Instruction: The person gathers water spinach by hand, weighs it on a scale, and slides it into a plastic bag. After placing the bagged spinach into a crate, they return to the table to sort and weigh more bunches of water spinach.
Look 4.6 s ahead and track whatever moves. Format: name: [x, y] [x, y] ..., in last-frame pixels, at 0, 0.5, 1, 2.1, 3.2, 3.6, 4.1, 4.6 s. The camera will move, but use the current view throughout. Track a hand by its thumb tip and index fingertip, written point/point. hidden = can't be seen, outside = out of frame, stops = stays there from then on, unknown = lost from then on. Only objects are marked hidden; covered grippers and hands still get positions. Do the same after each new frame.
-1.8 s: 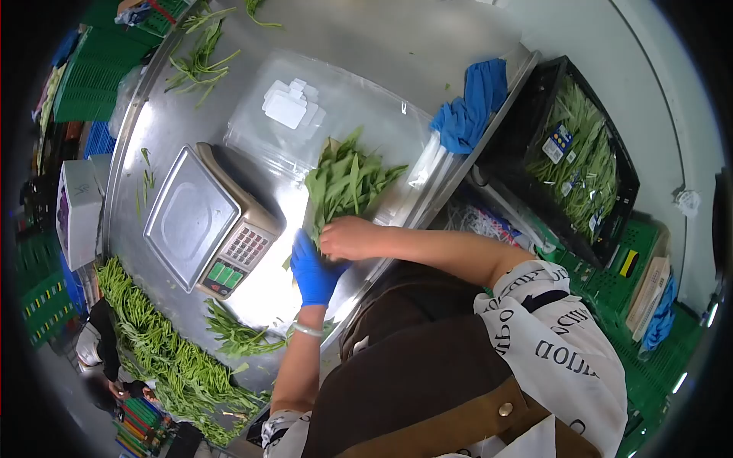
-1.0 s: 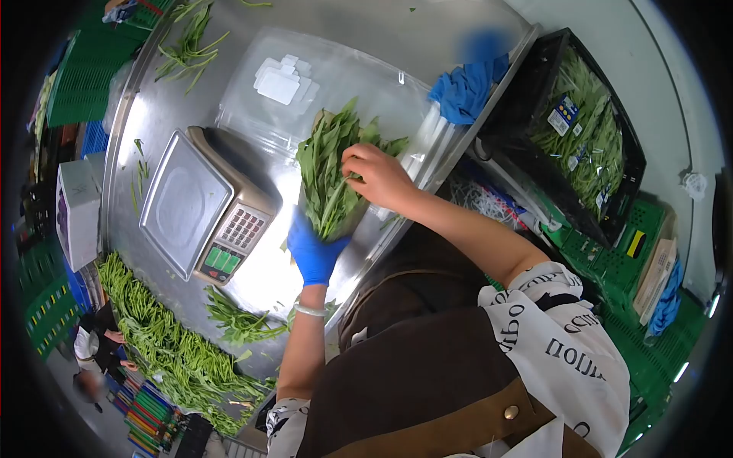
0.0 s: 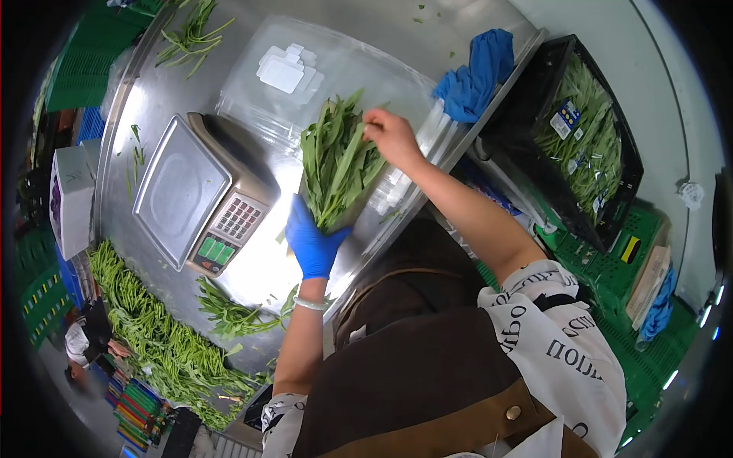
bunch of water spinach: [338, 166] [333, 166] [343, 166] [337, 165] [394, 125] [509, 200] [467, 209] [457, 222]
translucent yellowish plastic sheet: [341, 192] [341, 192] [343, 195] [331, 205] [385, 131] [503, 203] [459, 207] [448, 217]
clear plastic bag with label: [328, 95] [328, 95] [328, 95] [328, 95] [328, 95] [335, 105] [338, 106] [331, 122]
left hand: [346, 227]/[296, 197] [346, 228]/[295, 196] [344, 229]/[292, 199] [340, 230]/[296, 203] [338, 190]/[335, 176] [360, 142]/[360, 137] [362, 153]/[363, 148] [370, 153]/[371, 147]
right hand: [363, 127]/[365, 124] [361, 137]/[363, 136] [440, 208]/[444, 210] [327, 213]/[311, 207] [411, 146]/[405, 76] [527, 213]/[514, 177] [472, 198]/[458, 173] [445, 198]/[434, 177]

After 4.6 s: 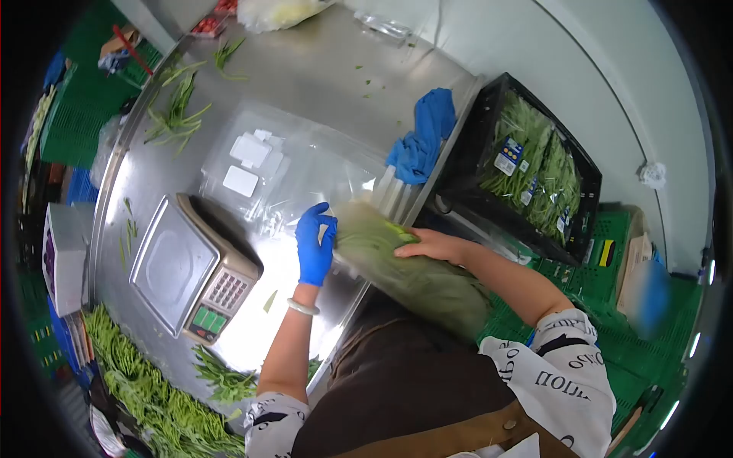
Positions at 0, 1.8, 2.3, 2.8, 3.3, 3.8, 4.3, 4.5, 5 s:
bunch of water spinach: [415, 273] hidden [294, 301] [312, 318] [315, 310] [318, 304] [322, 299] [342, 289] [342, 283]
translucent yellowish plastic sheet: [407, 270] hidden [275, 264] [318, 272] [501, 117] [284, 151] [242, 125] stops
clear plastic bag with label: [295, 204] hidden [294, 327] [321, 372] [301, 384] [318, 336] [346, 328] [356, 305] [361, 297]

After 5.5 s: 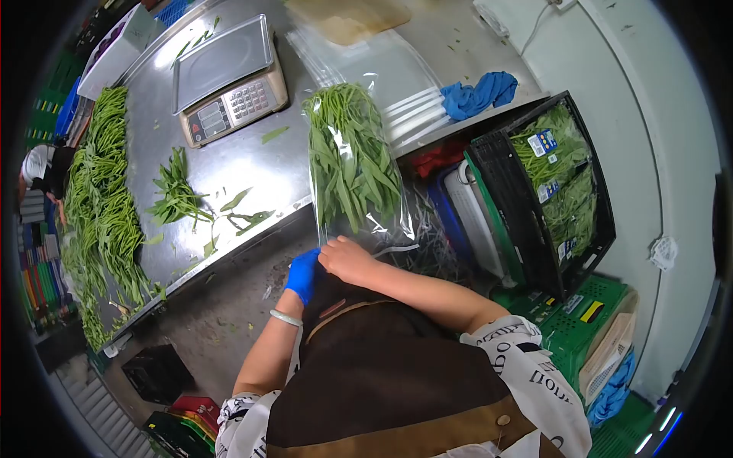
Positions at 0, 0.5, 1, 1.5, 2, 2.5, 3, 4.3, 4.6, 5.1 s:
bunch of water spinach: [350, 155] [347, 154] [347, 156] [346, 151] [340, 146] [380, 99] [510, 135] [559, 158] [542, 138] [542, 138]
clear plastic bag with label: [355, 169] [352, 170] [351, 170] [347, 154] [340, 152] [382, 99] [509, 133] [558, 158] [542, 138] [542, 138]
left hand: [319, 254]/[325, 253] [303, 253]/[303, 244] [307, 237]/[314, 224] [302, 192]/[308, 209] [300, 173]/[301, 183] [326, 106]/[339, 73] [494, 134]/[494, 129] [371, 189]/[369, 183] [277, 219]/[285, 218] [185, 238]/[187, 231]
right hand: [329, 269]/[330, 262] [447, 286]/[439, 276] [407, 204]/[406, 202] [393, 168]/[392, 170] [370, 197]/[369, 162] [469, 91]/[467, 73] [532, 168]/[533, 156] [545, 170]/[569, 167] [437, 127]/[442, 106] [186, 214]/[185, 193]

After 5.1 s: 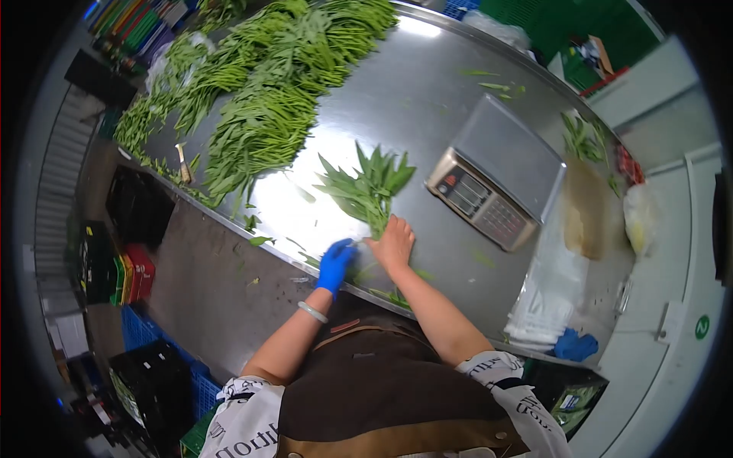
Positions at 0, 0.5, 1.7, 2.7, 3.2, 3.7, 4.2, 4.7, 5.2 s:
small handful of water spinach: [369, 191] [348, 127] hidden hidden hidden hidden hidden hidden hidden
bunch of water spinach: hidden hidden [240, 181] [250, 178] [243, 184] [238, 188] [233, 186] [207, 180] [257, 159]
left hand: [349, 251]/[351, 242] [330, 212]/[334, 199] [256, 164]/[255, 165] [262, 149]/[259, 153] [257, 165]/[256, 163] [244, 169]/[245, 165] [244, 175]/[248, 169] [202, 200]/[205, 187] [265, 219]/[264, 198]
right hand: [373, 237]/[392, 223] [332, 195]/[336, 185] [261, 134]/[263, 121] [275, 115]/[278, 104] [265, 151]/[260, 143] [253, 141]/[243, 140] [251, 158]/[250, 157] [272, 126]/[261, 119] [264, 193]/[261, 185]

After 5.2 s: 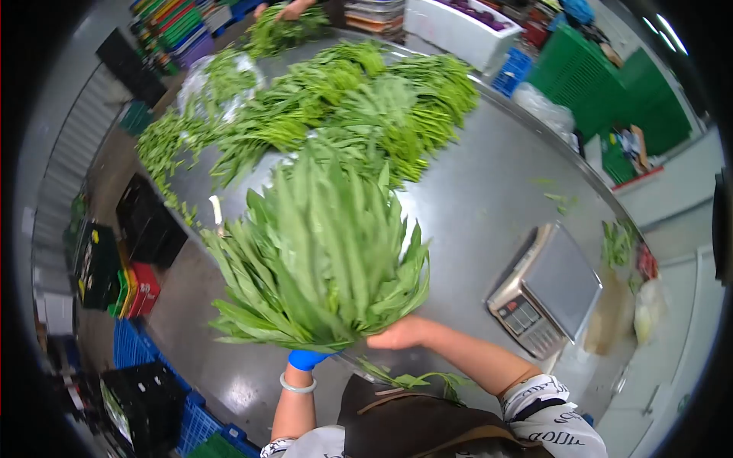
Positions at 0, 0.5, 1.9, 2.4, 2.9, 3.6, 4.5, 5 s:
translucent yellowish plastic sheet: [609, 317] [609, 317] [603, 310] [580, 356] [567, 375] stops
bunch of water spinach: [326, 263] [464, 281] [564, 271] stops
small handful of water spinach: hidden hidden hidden hidden hidden [316, 189] [440, 183] [473, 294]
left hand: [341, 341]/[336, 314] [454, 356]/[452, 329] [478, 350]/[473, 333] [469, 353]/[470, 344] [363, 227]/[363, 215] [301, 170]/[306, 151] [491, 296]/[501, 282] [459, 348]/[460, 338]
right hand: [364, 342]/[355, 325] [487, 361]/[471, 349] [585, 344]/[587, 343] [563, 390]/[564, 390] [516, 408]/[517, 394] [504, 386]/[504, 372] [503, 377]/[504, 364] [482, 340]/[484, 332]

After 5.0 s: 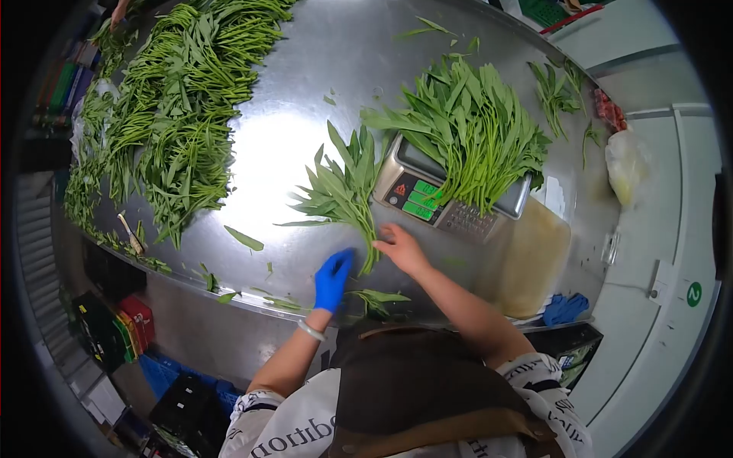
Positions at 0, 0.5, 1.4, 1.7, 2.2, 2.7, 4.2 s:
small handful of water spinach: [346, 192] [310, 203] [306, 189] [300, 184] stops
a few water spinach stalks: hidden [382, 166] [459, 133] [437, 127] [426, 123] [417, 118] hidden
left hand: [350, 261]/[350, 248] [332, 232]/[334, 224] [314, 187]/[313, 182] [379, 122]/[382, 108] [412, 126]/[411, 118] [304, 72]/[297, 58] [438, 144]/[438, 146]
right hand: [376, 244]/[381, 231] [422, 206]/[433, 196] [441, 139]/[441, 131] [425, 127]/[428, 124] [426, 129]/[429, 125] [450, 154]/[448, 128] [510, 169]/[498, 173]

